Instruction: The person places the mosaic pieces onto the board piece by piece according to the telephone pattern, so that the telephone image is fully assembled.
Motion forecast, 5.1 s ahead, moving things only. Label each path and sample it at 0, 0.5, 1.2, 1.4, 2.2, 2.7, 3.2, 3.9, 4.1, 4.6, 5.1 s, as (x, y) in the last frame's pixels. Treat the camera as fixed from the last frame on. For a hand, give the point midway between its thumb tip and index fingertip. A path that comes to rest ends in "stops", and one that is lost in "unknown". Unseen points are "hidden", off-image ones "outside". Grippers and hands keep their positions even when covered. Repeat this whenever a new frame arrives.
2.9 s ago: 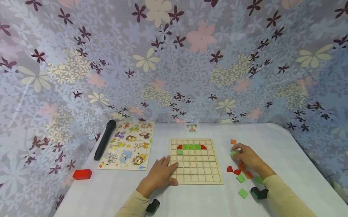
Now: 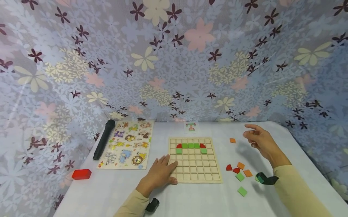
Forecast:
orange square tile: (233, 140) (233, 140) (235, 138) (236, 135) (210, 132) (192, 148) (191, 151) stops
right hand: (245, 130) (237, 138) (237, 138) (235, 133) (213, 131) (196, 147) (195, 150) (242, 144) (246, 156) (243, 162) (244, 165)

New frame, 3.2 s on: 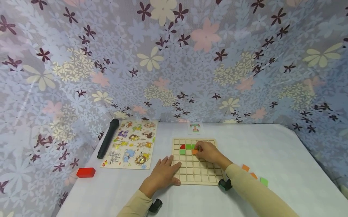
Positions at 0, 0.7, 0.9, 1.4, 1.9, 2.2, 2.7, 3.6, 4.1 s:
orange square tile: (246, 168) (246, 168) (246, 168) (246, 168) (246, 168) (248, 164) (245, 156) (212, 150) (198, 156)
right hand: (199, 152) (248, 146) (251, 158) (248, 165) (249, 167) (248, 162) (247, 154) (216, 150) (203, 155)

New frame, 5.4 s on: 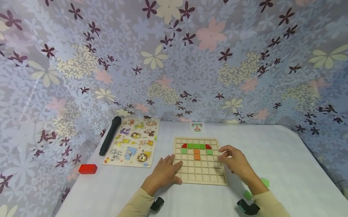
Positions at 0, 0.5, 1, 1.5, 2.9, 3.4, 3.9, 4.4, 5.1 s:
orange square tile: (253, 177) (253, 177) (253, 177) (253, 177) (251, 162) (230, 152) (208, 152) (198, 162) (198, 163)
right hand: (222, 153) (261, 170) (255, 172) (254, 175) (251, 159) (234, 151) (212, 151) (203, 161) (217, 150)

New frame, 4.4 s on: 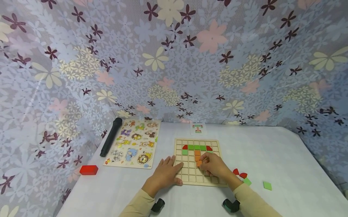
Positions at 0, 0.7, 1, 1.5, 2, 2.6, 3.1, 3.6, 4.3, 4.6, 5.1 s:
red quarter-circle tile: (236, 172) (236, 172) (236, 172) (236, 172) (235, 172) (238, 169) (242, 160) (224, 152) (192, 159) (192, 164) (192, 165)
right hand: (204, 162) (218, 151) (242, 153) (240, 170) (238, 171) (242, 169) (245, 157) (226, 150) (196, 159) (197, 164) (208, 154)

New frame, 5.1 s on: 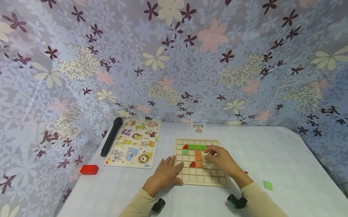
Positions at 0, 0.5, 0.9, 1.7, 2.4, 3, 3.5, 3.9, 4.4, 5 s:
red quarter-circle tile: (246, 172) (246, 172) (246, 172) (250, 165) (250, 162) (242, 155) (225, 153) (208, 162) (205, 165) (206, 165)
right hand: (208, 154) (252, 158) (249, 168) (255, 166) (251, 157) (245, 152) (227, 153) (212, 162) (210, 166) (262, 160)

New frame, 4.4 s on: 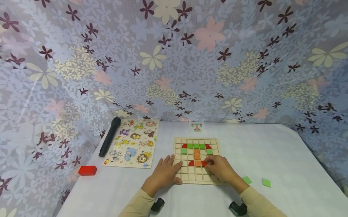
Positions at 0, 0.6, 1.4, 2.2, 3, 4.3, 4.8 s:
green square tile: (266, 183) (266, 183) (266, 182) (264, 170) (226, 158) (191, 169) (191, 170)
right hand: (209, 164) (261, 158) (266, 183) (260, 167) (229, 158) (196, 169) (202, 168)

